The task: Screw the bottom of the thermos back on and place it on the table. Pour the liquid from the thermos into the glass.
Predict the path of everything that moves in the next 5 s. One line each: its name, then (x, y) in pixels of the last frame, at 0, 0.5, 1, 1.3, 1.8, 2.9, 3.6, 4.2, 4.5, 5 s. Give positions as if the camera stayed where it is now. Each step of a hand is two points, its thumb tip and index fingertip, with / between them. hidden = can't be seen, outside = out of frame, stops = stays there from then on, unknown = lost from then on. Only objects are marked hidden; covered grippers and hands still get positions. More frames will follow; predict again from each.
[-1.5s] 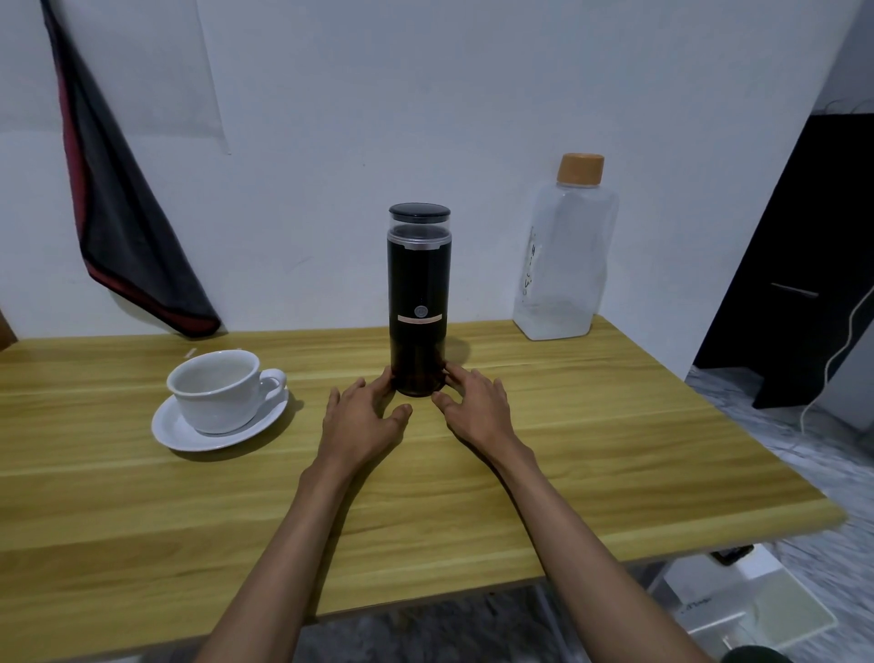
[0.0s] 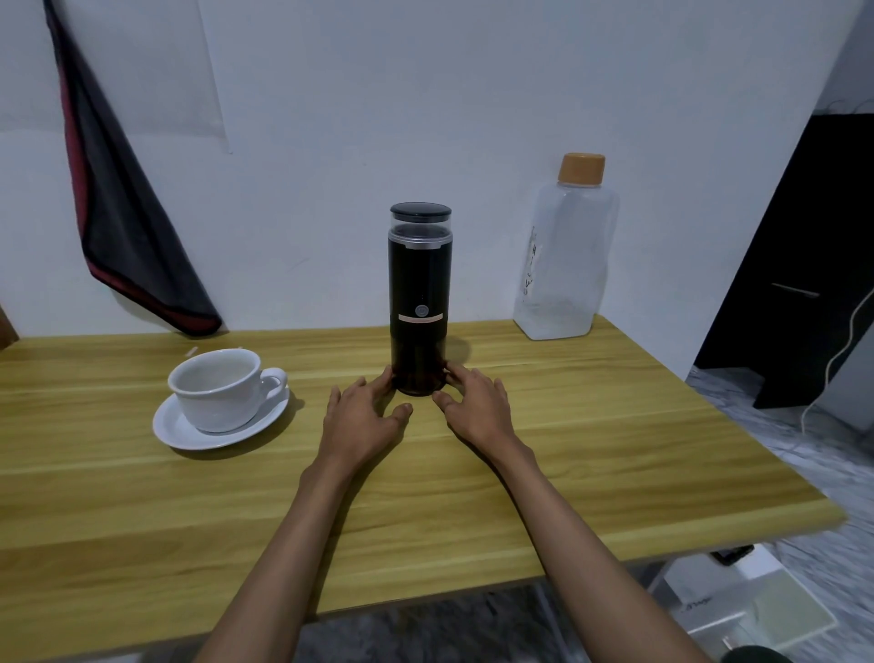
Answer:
black cylindrical thermos: (419, 290) (419, 290) (419, 290) (419, 290) (419, 290) (419, 290) (419, 290) (416, 300) (420, 296) (443, 242)
left hand: (407, 400)/(388, 355) (407, 399)/(387, 355) (406, 400)/(388, 357) (407, 399)/(388, 357) (407, 399)/(388, 355) (407, 399)/(388, 354) (409, 395)/(382, 356) (447, 371)/(412, 343) (450, 362)/(415, 343) (450, 362)/(419, 339)
right hand: (437, 388)/(443, 357) (437, 389)/(443, 358) (438, 388)/(444, 356) (437, 388)/(445, 357) (437, 388)/(443, 356) (438, 387)/(444, 356) (430, 381)/(457, 336) (390, 319)/(421, 278) (390, 313)/(430, 281) (409, 253)/(441, 233)

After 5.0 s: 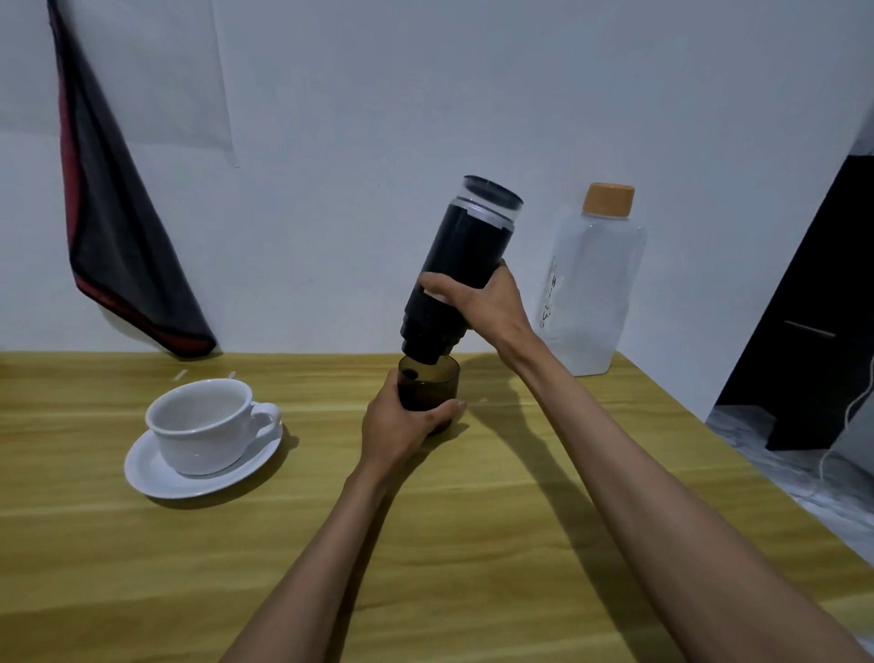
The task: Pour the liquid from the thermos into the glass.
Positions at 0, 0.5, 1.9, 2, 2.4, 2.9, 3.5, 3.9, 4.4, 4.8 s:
black cylindrical thermos: (459, 271) (449, 282) (439, 283) (436, 284) (468, 284) (484, 291) (513, 281) (564, 313) (565, 345) (571, 358)
left hand: (462, 404)/(428, 374) (464, 402)/(427, 372) (463, 401)/(425, 372) (463, 401)/(426, 372) (463, 401)/(425, 371) (463, 402)/(427, 374) (462, 402)/(427, 373) (462, 401)/(426, 372) (467, 402)/(409, 357) (482, 351)/(415, 296)
right hand: (423, 283)/(458, 261) (415, 300)/(455, 267) (405, 308)/(448, 266) (403, 312)/(444, 270) (429, 297)/(475, 273) (447, 292)/(488, 283) (473, 283)/(518, 276) (530, 314)/(574, 307) (531, 358)/(580, 341) (538, 374)/(588, 351)

